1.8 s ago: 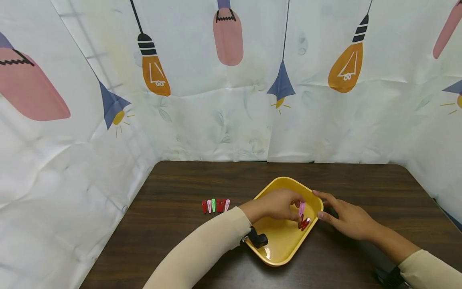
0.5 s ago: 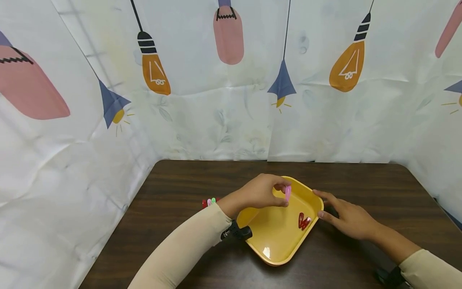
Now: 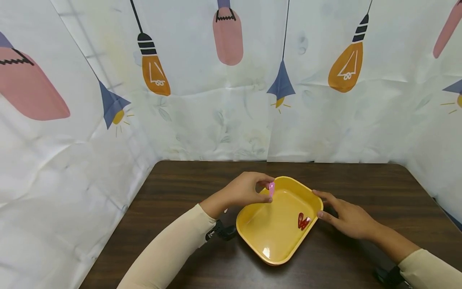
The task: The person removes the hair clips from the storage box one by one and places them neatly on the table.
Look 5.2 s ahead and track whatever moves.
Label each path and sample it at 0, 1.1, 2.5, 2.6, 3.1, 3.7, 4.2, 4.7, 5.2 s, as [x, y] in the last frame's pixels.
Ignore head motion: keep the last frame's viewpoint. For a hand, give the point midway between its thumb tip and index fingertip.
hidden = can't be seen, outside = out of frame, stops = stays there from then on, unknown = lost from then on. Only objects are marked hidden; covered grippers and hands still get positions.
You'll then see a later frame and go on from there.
pink hair clip: [271, 189] [240, 190] [214, 197] [213, 197] [207, 200] [202, 204] stops
left hand: [267, 192] [235, 192] [208, 199] [206, 199] [199, 202] [195, 205] [193, 208] [193, 208] [196, 203]

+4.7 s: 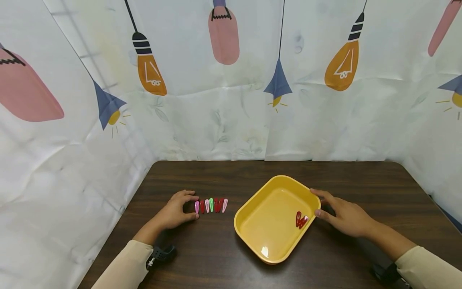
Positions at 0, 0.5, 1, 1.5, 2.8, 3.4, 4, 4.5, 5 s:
left hand: [190, 208] [193, 203] [205, 197] [218, 195] [254, 188] [267, 187] [282, 192] [291, 200] [296, 207]

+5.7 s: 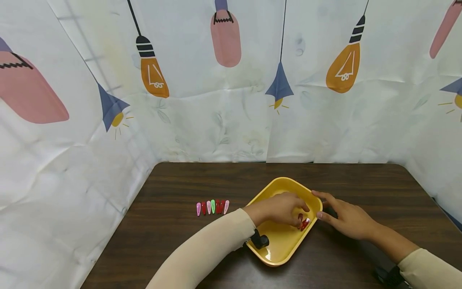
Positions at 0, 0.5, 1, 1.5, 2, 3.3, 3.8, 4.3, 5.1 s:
red hair clip: [304, 223] [304, 223] [304, 222] [304, 223] [303, 221] [300, 207] [293, 201] [280, 197] [259, 193]
left hand: [299, 222] [299, 228] [301, 231] [300, 231] [299, 227] [295, 213] [289, 206] [275, 202] [254, 196]

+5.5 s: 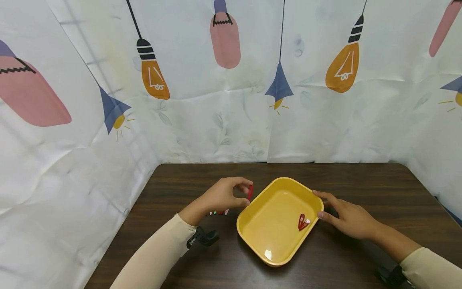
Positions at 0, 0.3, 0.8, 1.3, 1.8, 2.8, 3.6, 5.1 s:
red hair clip: [250, 193] [242, 193] [229, 194] [218, 196] [209, 199] [197, 206] [196, 209] hidden
left hand: [244, 196] [236, 196] [223, 197] [211, 199] [202, 202] [189, 207] [188, 211] [212, 196]

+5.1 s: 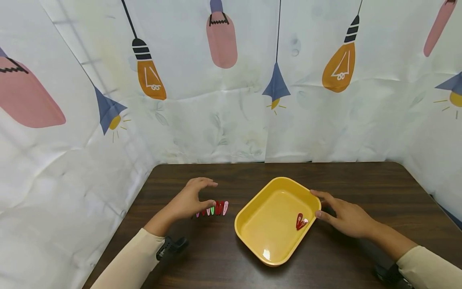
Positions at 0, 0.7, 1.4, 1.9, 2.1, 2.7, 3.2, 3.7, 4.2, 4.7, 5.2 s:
left hand: [209, 196] [233, 194] [259, 195] [274, 196] [279, 196] [290, 201] [298, 212] [297, 221] [298, 229] stops

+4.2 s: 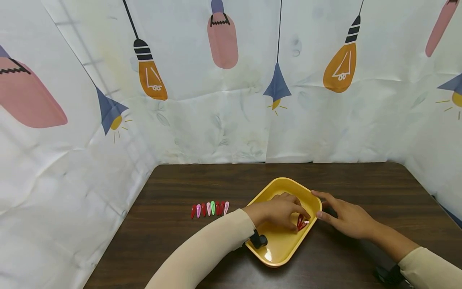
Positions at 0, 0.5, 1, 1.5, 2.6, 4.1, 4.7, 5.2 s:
red hair clip: [300, 222] [300, 223] [300, 222] [300, 223] [300, 219] [275, 194] [253, 191] [238, 194]
left hand: [299, 229] [298, 231] [296, 228] [295, 228] [296, 224] [270, 199] [248, 195] [233, 197]

